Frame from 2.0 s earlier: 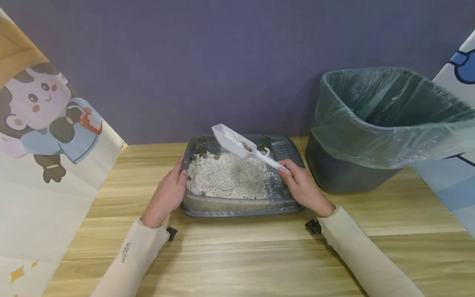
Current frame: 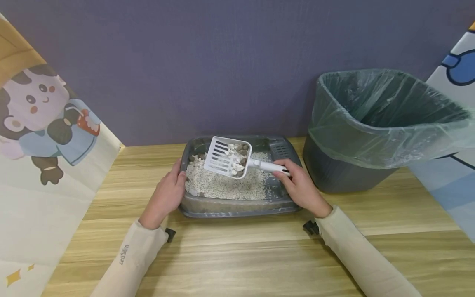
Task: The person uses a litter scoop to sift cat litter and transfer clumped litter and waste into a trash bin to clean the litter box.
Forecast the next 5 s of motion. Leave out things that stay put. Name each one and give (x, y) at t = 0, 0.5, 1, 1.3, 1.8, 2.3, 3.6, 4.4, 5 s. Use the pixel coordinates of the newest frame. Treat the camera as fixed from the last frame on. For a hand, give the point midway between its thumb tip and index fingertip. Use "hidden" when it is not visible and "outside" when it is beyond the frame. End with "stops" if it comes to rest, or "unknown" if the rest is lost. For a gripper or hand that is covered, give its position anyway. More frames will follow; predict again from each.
white slotted litter scoop: (240, 160) (250, 140) (351, 77) (403, 72) hidden hidden (255, 161) (223, 156) (220, 163)
brown and white litter clumps: (237, 158) (245, 138) (337, 73) (393, 69) hidden hidden hidden hidden hidden
right hand: (275, 169) (296, 151) (422, 90) outside unknown

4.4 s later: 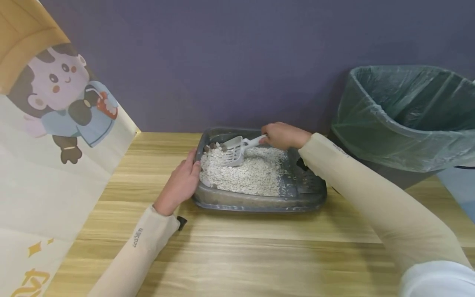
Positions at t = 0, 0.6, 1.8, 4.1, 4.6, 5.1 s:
white slotted litter scoop: (239, 148) (235, 156) (259, 160) (453, 70) (421, 83) (386, 96)
brown and white litter clumps: (217, 148) (216, 153) (239, 158) (448, 62) hidden hidden
right hand: (262, 142) (261, 160) (298, 163) outside unknown

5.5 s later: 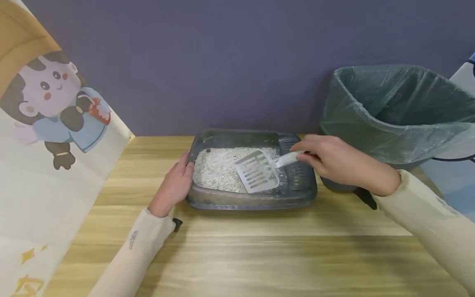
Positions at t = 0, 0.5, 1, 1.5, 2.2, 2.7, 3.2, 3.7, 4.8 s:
white slotted litter scoop: (266, 167) (242, 179) (230, 177) (225, 168) (242, 159) (237, 168) (244, 172) (226, 177) (247, 148)
right hand: (297, 158) (267, 182) (258, 180) (253, 170) (277, 160) (267, 163) (268, 165) (254, 178) (284, 161)

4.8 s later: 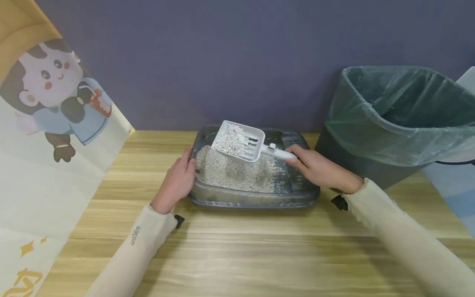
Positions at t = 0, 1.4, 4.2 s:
white slotted litter scoop: (251, 145) (264, 148) hidden
right hand: (288, 160) (301, 162) unknown

